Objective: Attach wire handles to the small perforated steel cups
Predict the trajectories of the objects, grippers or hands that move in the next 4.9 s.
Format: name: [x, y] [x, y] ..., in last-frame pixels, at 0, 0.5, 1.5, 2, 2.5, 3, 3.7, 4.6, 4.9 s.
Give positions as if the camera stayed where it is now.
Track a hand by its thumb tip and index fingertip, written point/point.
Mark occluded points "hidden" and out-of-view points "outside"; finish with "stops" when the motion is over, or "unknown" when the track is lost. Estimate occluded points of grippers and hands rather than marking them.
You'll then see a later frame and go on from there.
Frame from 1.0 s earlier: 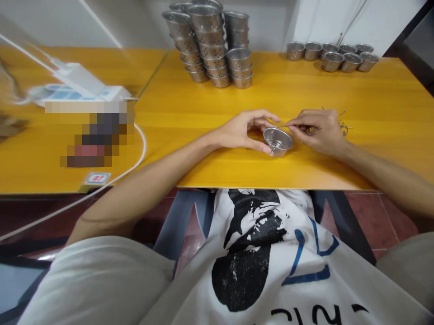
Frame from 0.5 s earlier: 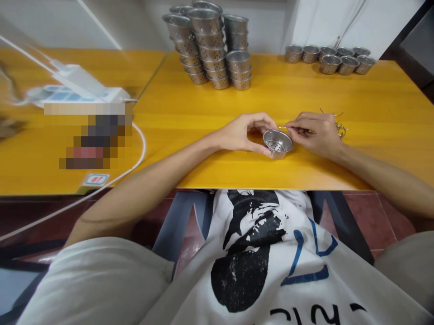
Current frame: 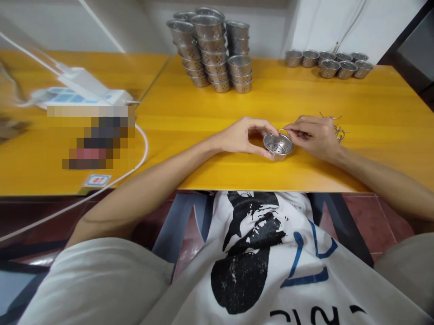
thin wire handle: [282, 130] [281, 131] [282, 131] [281, 132] [276, 136] stops
right hand: [287, 131]/[281, 134] [286, 132]/[281, 134] [287, 132]/[281, 134] [284, 133]/[279, 134] [280, 151]/[280, 147] [278, 154]/[284, 148] [276, 152]/[285, 146] [280, 150]/[286, 146] [281, 148]/[286, 145]

